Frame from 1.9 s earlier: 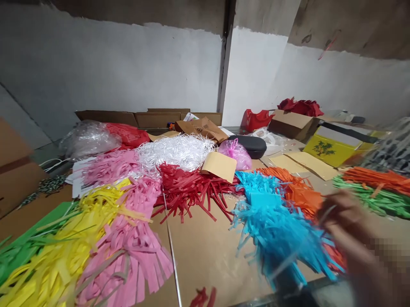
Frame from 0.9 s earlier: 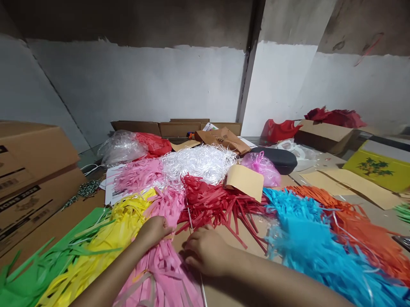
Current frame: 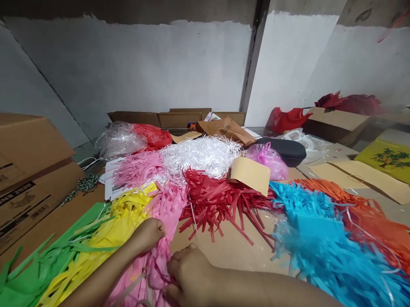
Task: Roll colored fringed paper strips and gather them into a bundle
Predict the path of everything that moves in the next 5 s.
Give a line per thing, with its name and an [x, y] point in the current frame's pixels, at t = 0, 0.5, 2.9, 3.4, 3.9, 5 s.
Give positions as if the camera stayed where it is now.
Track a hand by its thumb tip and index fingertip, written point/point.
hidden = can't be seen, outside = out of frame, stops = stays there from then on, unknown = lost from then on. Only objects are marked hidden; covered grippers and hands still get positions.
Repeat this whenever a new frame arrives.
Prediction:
pink fringed paper sheet: [160, 249] [160, 247] [246, 274] [241, 277] [238, 279] [238, 268]
left hand: [167, 232]/[160, 239] [165, 229]/[165, 230] unknown
right hand: [163, 298]/[173, 280] [173, 277]/[178, 269] [269, 286]/[261, 274] [254, 276]/[256, 287] [250, 271]/[253, 276] [248, 268]/[251, 268]

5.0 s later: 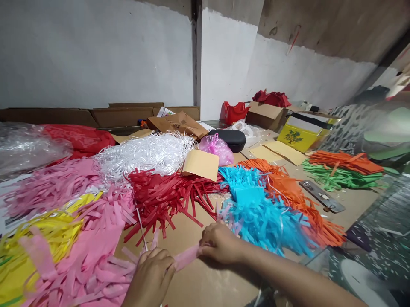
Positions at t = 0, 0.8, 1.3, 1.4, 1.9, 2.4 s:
left hand: [172, 261]/[174, 273] [180, 262]/[181, 264] [171, 259]/[179, 266] [172, 262]/[177, 268] [171, 258]/[172, 262] [177, 255]/[182, 263]
right hand: [198, 252]/[201, 251] [197, 253]/[195, 250] [196, 251]/[199, 251] [199, 247]/[203, 247] [198, 244]/[202, 239] [193, 251]/[194, 245]

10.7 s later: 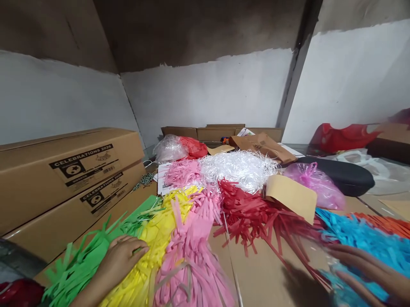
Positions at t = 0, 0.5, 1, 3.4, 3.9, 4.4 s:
yellow fringed paper sheet: [152, 243] [152, 243] [157, 231] [272, 284] [274, 285] [265, 282]
left hand: [150, 249]/[148, 253] [136, 242]/[132, 248] [153, 208]/[155, 211] unknown
right hand: [337, 273]/[324, 254] [171, 269]/[169, 252] [165, 254]/[171, 240] [327, 306]/[319, 299] [350, 301]/[333, 278] [282, 281]/[282, 285]

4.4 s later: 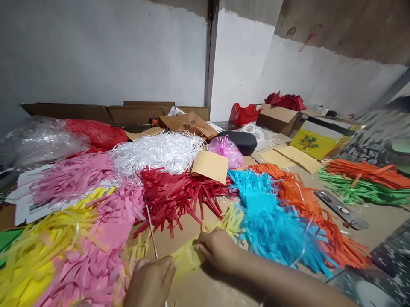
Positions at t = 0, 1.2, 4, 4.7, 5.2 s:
left hand: [169, 262]/[170, 280] [177, 265]/[180, 266] [178, 262]/[183, 262] [173, 263]/[179, 267] [171, 255]/[174, 261]

